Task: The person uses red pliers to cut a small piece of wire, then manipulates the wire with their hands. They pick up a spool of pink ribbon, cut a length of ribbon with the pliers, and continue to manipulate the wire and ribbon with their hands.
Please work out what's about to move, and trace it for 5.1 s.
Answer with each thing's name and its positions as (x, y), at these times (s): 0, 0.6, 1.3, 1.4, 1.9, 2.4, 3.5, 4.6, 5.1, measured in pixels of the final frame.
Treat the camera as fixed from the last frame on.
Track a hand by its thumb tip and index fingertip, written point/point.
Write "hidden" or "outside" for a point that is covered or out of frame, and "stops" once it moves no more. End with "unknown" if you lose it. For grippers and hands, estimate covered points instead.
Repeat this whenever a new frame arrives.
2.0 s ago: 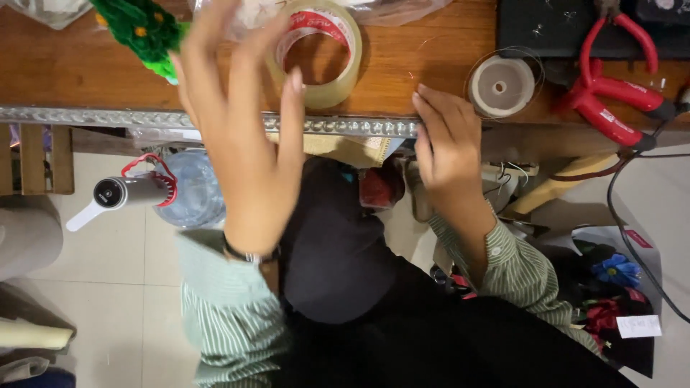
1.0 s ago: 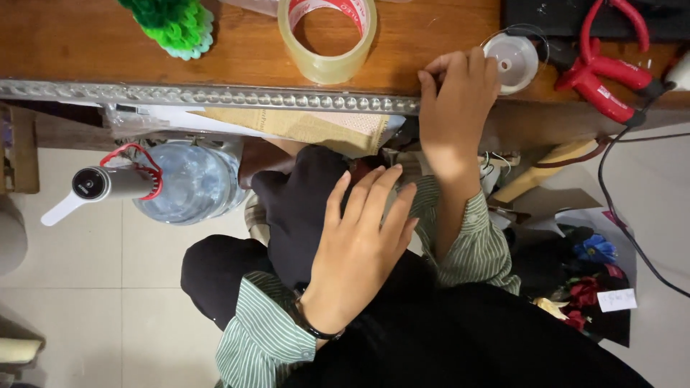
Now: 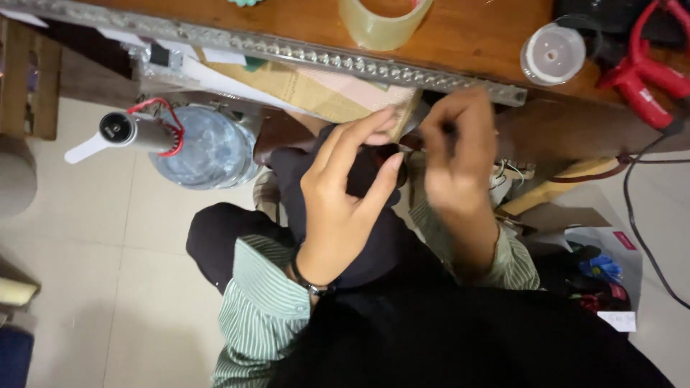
small piece of thin wire: hidden (356, 164) (339, 172) (340, 170) (326, 168) (315, 172) (299, 202) (308, 211) hidden
left hand: (396, 153)/(390, 116) (340, 162)/(334, 157) (331, 164)/(324, 157) (332, 164)/(325, 158) (319, 169)/(314, 164) (263, 174)/(301, 171) (293, 208)/(295, 203) (304, 215)/(304, 199) (297, 200)/(293, 186)
right hand: (438, 118)/(433, 125) (372, 179)/(368, 164) (337, 179)/(346, 173) (342, 174)/(351, 170) (328, 190)/(327, 179) (325, 173)/(326, 173) (306, 190)/(306, 192) (312, 208)/(318, 218) (310, 187)/(311, 184)

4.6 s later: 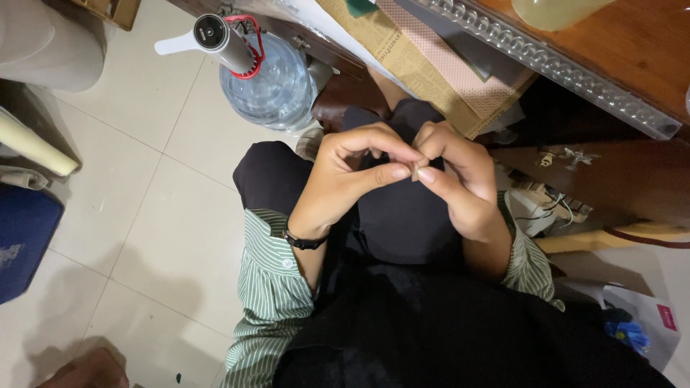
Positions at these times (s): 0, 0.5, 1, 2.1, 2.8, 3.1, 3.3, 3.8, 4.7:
small piece of thin wire: (416, 169) hidden hidden (289, 171) (225, 178) (224, 181) (243, 154) hidden hidden
left hand: (416, 172)/(420, 156) (410, 154)/(410, 138) (354, 155)/(353, 134) (263, 228)/(257, 212) (197, 247)/(191, 234) (197, 233)/(185, 224) (205, 235)/(189, 227) (244, 217)/(229, 218) (218, 271)/(218, 254)
right hand: (421, 168)/(417, 180) (413, 148)/(413, 145) unknown

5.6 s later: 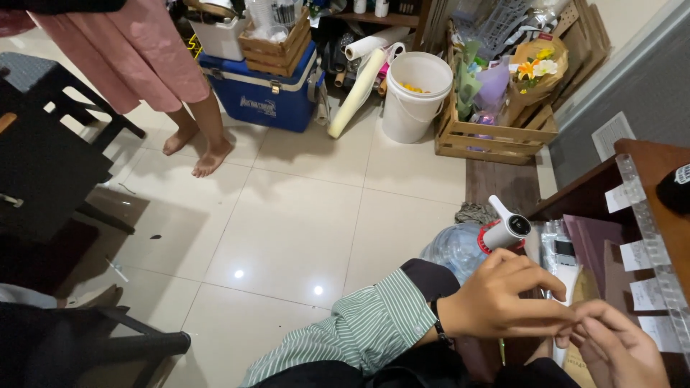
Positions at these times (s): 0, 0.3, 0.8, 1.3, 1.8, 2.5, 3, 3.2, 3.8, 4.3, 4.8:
small piece of thin wire: (572, 316) (559, 304) (477, 277) (457, 274) (453, 273) (492, 302) (526, 306) (539, 296) (561, 275) (591, 276) (596, 284)
left hand: (571, 325)/(572, 312) (550, 308)/(544, 298) (464, 283)/(457, 276) (443, 276)/(440, 269) (425, 268)/(439, 275) (464, 291)/(479, 296) (518, 305)/(515, 296) (533, 295)/(530, 289) (555, 270)/(554, 265) (586, 271)/(580, 272) (593, 279)/(587, 276)
right hand: (585, 322)/(570, 322) (574, 305)/(566, 311) (490, 275)/(484, 283) (471, 273)/(471, 276) (473, 272)/(462, 285) (502, 308)/(499, 302) (530, 315)/(532, 310) (546, 302)/(546, 301) (563, 277)/(571, 280) (594, 276)/(602, 280) (604, 285)/(604, 289)

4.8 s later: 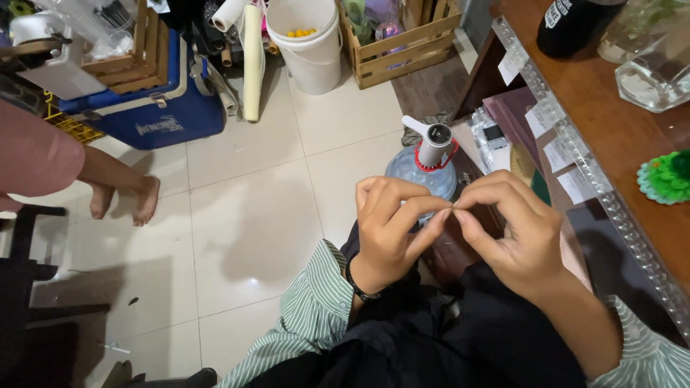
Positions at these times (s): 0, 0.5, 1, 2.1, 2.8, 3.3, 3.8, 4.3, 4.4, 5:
small piece of thin wire: (453, 207) (461, 211) (460, 209) (441, 213) (445, 218) (434, 217) (424, 220) (413, 212) (414, 215) (414, 223)
left hand: (446, 204)/(443, 202) (455, 211)/(453, 209) (457, 212)/(453, 206) (436, 213)/(431, 214) (437, 217)/(436, 218) (426, 217)/(424, 216) (413, 222)/(413, 224) (399, 222)/(404, 215) (401, 222)/(403, 214) (402, 223)/(403, 225)
right hand: (459, 205)/(462, 207) (470, 207)/(469, 207) (469, 204)/(467, 204) (448, 208)/(454, 212) (447, 214)/(455, 214) (440, 208)/(448, 214) (427, 213)/(436, 216) (422, 210)/(426, 206) (422, 209)/(425, 209) (421, 229)/(421, 226)

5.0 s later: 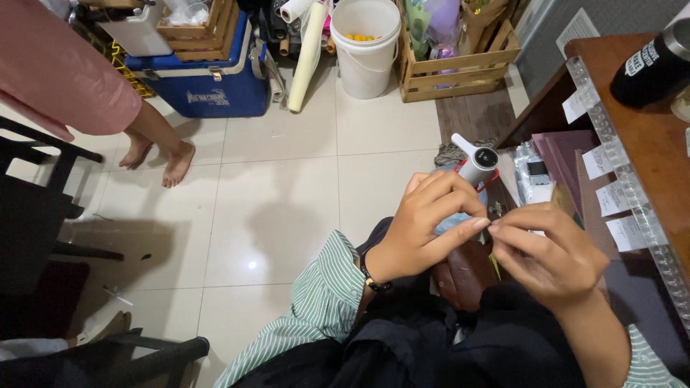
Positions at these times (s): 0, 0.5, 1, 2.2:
left hand: (484, 219)/(479, 223) (488, 221)/(488, 217) (500, 217)/(502, 215) (484, 208)/(475, 211)
right hand: (493, 231)/(495, 228) (517, 212)/(499, 220) (504, 226)/(500, 225) (494, 208)/(496, 213)

